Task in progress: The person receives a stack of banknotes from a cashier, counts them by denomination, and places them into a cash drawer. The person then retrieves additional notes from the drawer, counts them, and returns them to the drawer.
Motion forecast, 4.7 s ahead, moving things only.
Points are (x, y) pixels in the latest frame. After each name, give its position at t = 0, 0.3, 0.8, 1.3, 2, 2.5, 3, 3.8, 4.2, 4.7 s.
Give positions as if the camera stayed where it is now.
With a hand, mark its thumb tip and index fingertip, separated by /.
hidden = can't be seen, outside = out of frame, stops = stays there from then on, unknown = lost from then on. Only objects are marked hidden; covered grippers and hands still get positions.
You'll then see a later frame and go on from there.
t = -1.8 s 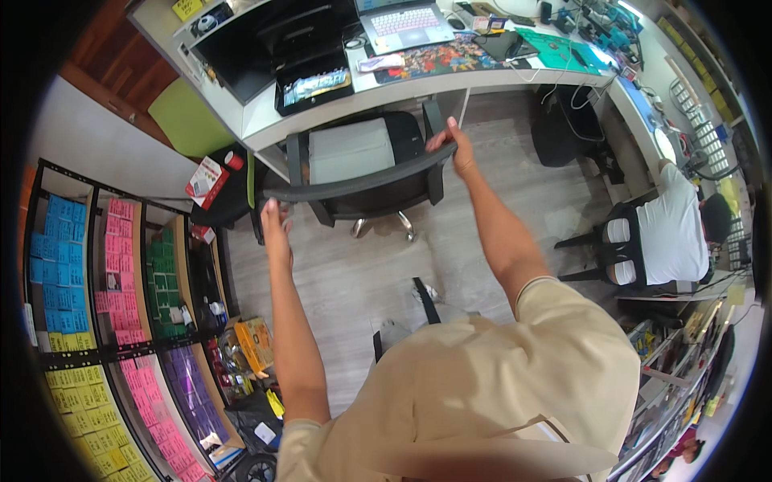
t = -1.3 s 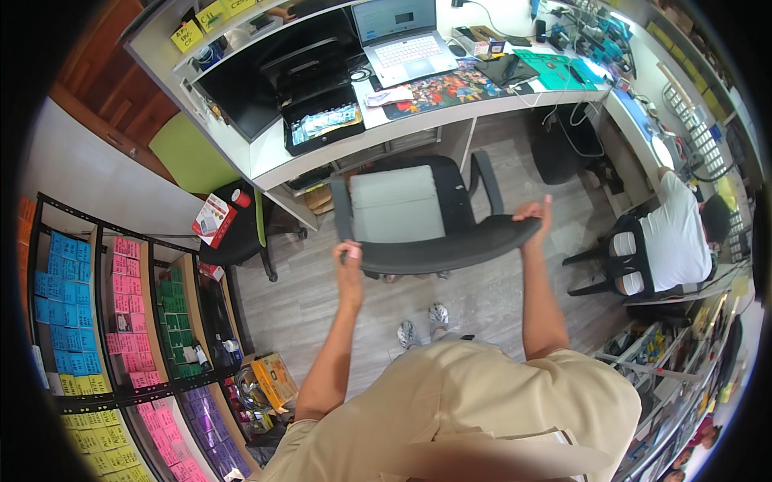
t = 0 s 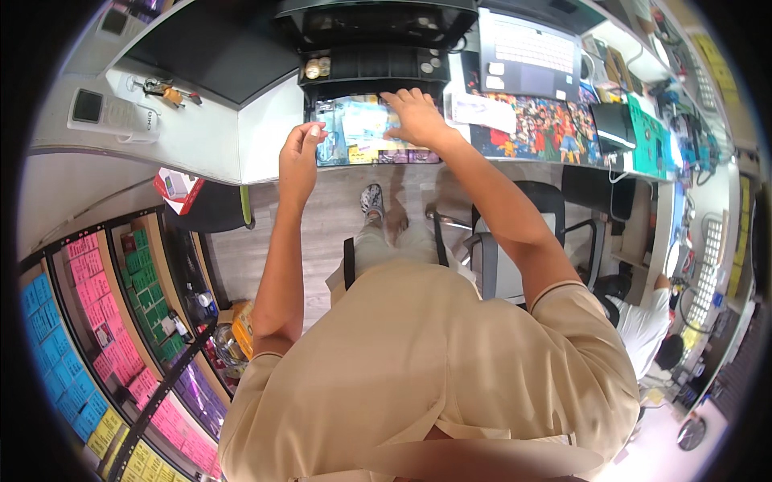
blue banknotes: (369, 123) (373, 123) (368, 120) (383, 119) (421, 121) (417, 122) (355, 145) (330, 110) (326, 99) (360, 81)
left hand: (316, 129)/(323, 128) (325, 139)/(325, 137) (355, 135)/(338, 126) (360, 114)/(358, 114) (351, 149)/(337, 138) (330, 146)/(325, 141) (326, 125)/(344, 120) (295, 96)/(333, 98) (311, 97)/(313, 101) (269, 67)/(310, 78)
right hand: (389, 132)/(387, 101) (393, 118)/(395, 106) (383, 138)/(386, 100) (395, 118)/(400, 101) (427, 120)/(416, 113) (418, 121)/(407, 116) (365, 138)/(355, 132) (382, 104)/(369, 90) (368, 127)/(352, 116) (383, 79)/(381, 67)

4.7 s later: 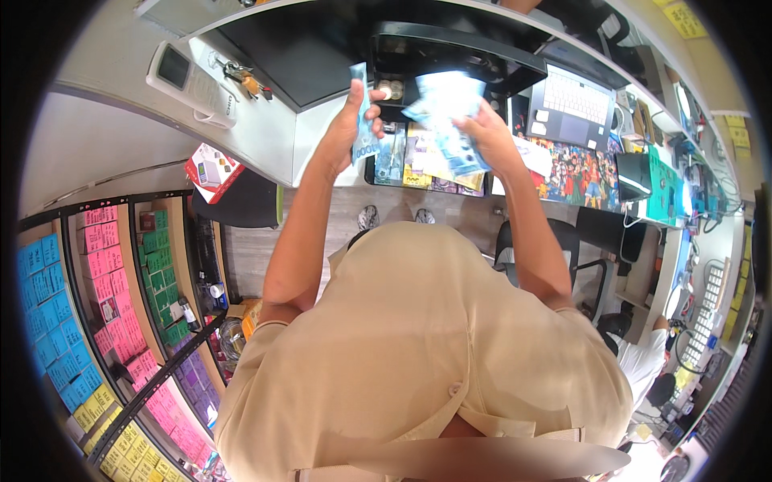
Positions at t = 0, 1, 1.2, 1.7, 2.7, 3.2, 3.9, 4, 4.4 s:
blue banknotes: (446, 118) (419, 145) (421, 139) (404, 147) (404, 161) (410, 136) (426, 124) (437, 137) (380, 132)
left hand: (356, 82)/(387, 100) (403, 124)/(402, 117) (407, 125)/(411, 123) (370, 107)/(400, 112) (396, 148)/(393, 148) (403, 124)/(402, 134) (390, 120)/(392, 118) (386, 124)/(385, 124) (386, 109)/(398, 115)
right hand: (456, 116)/(452, 103) (438, 134)/(433, 124) (435, 127)/(434, 114) (448, 155)/(426, 143) (424, 155)/(419, 141) (429, 143)/(425, 131) (450, 135)/(447, 121) (451, 140)/(447, 120) (470, 111)/(461, 100)

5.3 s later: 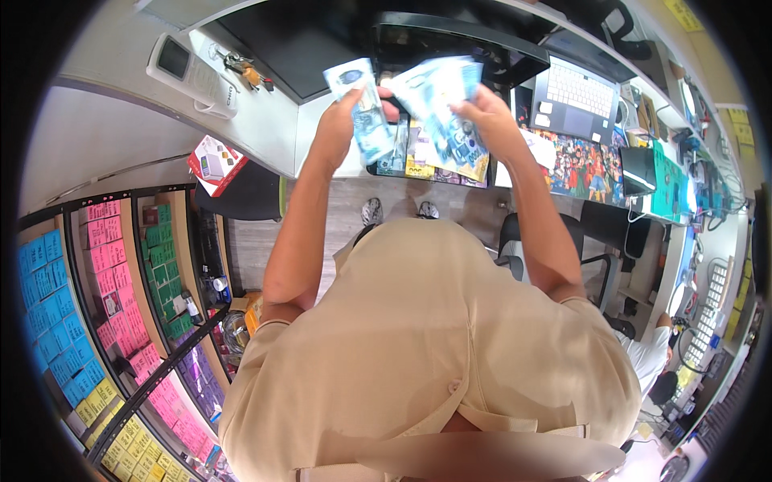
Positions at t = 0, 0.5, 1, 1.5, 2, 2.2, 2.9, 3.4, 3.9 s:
blue banknotes: (434, 111) (405, 118) (351, 119) (337, 161) (452, 151) (443, 166) (401, 132) stops
yellow banknotes: (460, 149) (460, 149) (460, 149) (460, 149) (460, 149) (460, 149) (445, 148) (480, 146) (495, 132)
left hand: (362, 86)/(388, 94) (383, 93)/(394, 109) (362, 108)/(357, 78) (312, 148)/(293, 121) (393, 156)/(389, 143) (404, 153)/(400, 142) (392, 162)/(394, 157) (431, 158)/(432, 127) (471, 135)/(467, 134)
right hand: (451, 103)/(446, 93) (413, 109)/(408, 102) (381, 135)/(364, 141) (353, 183)/(372, 154) (449, 179)/(456, 179) (450, 198)/(458, 204) (442, 166)/(452, 148) (471, 152)/(476, 152) (460, 144)/(462, 138)

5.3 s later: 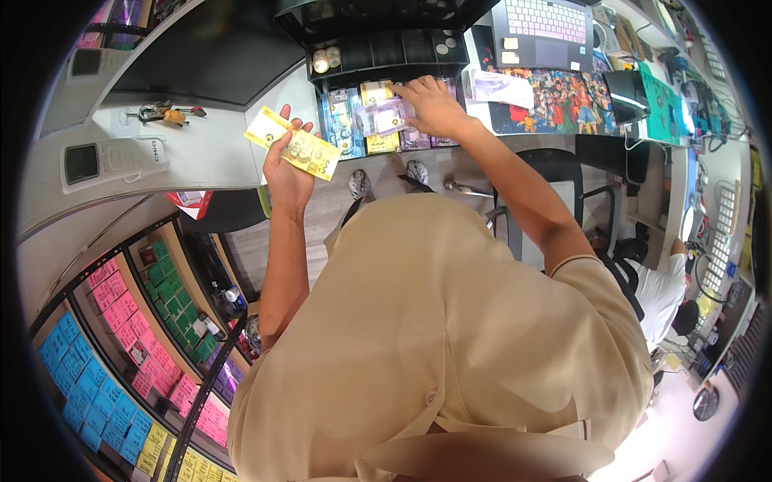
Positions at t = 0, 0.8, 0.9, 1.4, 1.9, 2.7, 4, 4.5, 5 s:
yellow banknotes: (293, 143) (429, 144) (447, 88) (344, 133) (385, 113) (382, 113) (391, 107) stops
purple banknotes: (388, 117) (458, 125) (456, 125) (496, 78) (500, 81) (500, 81) (474, 100) (459, 98) (405, 112)
left hand: (289, 134)/(290, 110) (436, 97)/(444, 98) (454, 105)/(451, 99) (321, 115)/(335, 104) (361, 115)/(360, 105) (376, 121)/(380, 96) (467, 76)/(476, 85) (388, 68)/(407, 67) (410, 89)/(413, 76)
right hand: (410, 118)/(399, 94) (466, 125)/(455, 112) (469, 118)/(461, 110) (481, 73)/(475, 73) (387, 118)/(383, 127) (382, 134)/(383, 104) (486, 101)/(469, 101) (472, 91)/(452, 94) (494, 99)/(492, 75)

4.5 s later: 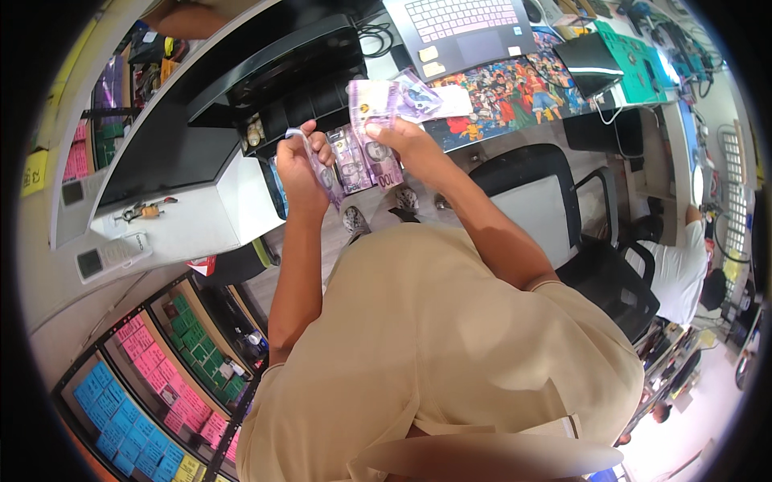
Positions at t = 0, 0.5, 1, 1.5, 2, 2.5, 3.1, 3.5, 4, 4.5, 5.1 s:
purple banknotes: (372, 135) (331, 162) (361, 171) (343, 168) (335, 172) (346, 175) (345, 176) (350, 179) (360, 172) (379, 164) (348, 135)
single purple banknote: (422, 107) (422, 107) (422, 107) (422, 107) (419, 101) (414, 104) (414, 105) (424, 97) (428, 95) (448, 67) (340, 140)
left hand: (294, 132)/(315, 123) (322, 143)/(330, 126) (342, 134)/(367, 129) (332, 143)/(348, 128) (314, 147)/(332, 135) (326, 146)/(346, 136) (326, 149)/(345, 140) (329, 151)/(349, 141) (349, 144)/(368, 138) (359, 130)/(387, 130) (340, 123)/(349, 97)
right hand: (371, 128)/(360, 135) (429, 118)/(420, 93) (376, 174)/(369, 162) (377, 190)/(368, 177) (405, 119)/(399, 102) (409, 123)/(412, 92) (412, 124)/(410, 90) (423, 112)/(417, 85) (427, 94)/(425, 86) (465, 58)/(469, 65) (386, 145)/(378, 138)

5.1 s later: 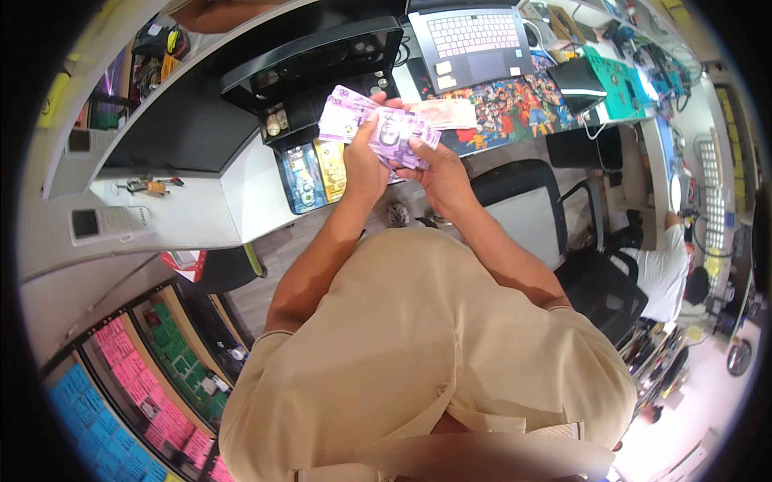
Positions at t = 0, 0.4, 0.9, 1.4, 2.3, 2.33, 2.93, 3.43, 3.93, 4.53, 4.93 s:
purple banknotes: (380, 128) (349, 148) (415, 214) (483, 259) (435, 214) (435, 209) (392, 144) (405, 157) stops
single purple banknote: (380, 128) (349, 148) (410, 204) (477, 246) hidden hidden hidden hidden hidden hidden hidden
red-orange banknotes: (444, 114) (444, 114) (444, 114) (444, 114) (444, 114) (444, 114) (444, 114) (444, 114) (456, 112) (457, 120) (454, 156)
left hand: (374, 115)/(381, 95) (360, 135)/(364, 103) (380, 138)/(387, 108) (469, 192)/(482, 184) (398, 187)/(389, 176) (401, 184)/(391, 175) (397, 118)/(394, 133) (399, 163)/(396, 165) (442, 130)/(434, 97) (459, 136)/(458, 113) (449, 172)/(456, 172)
right hand: (413, 141)/(402, 137) (380, 153)/(368, 145) (402, 195)/(396, 175) (452, 269)/(486, 257) (433, 249)/(437, 246) (434, 244)/(439, 242) (396, 163)/(397, 161) (438, 187)/(439, 187) (468, 268)/(469, 265) (480, 258)/(479, 253) (471, 208)/(445, 202)

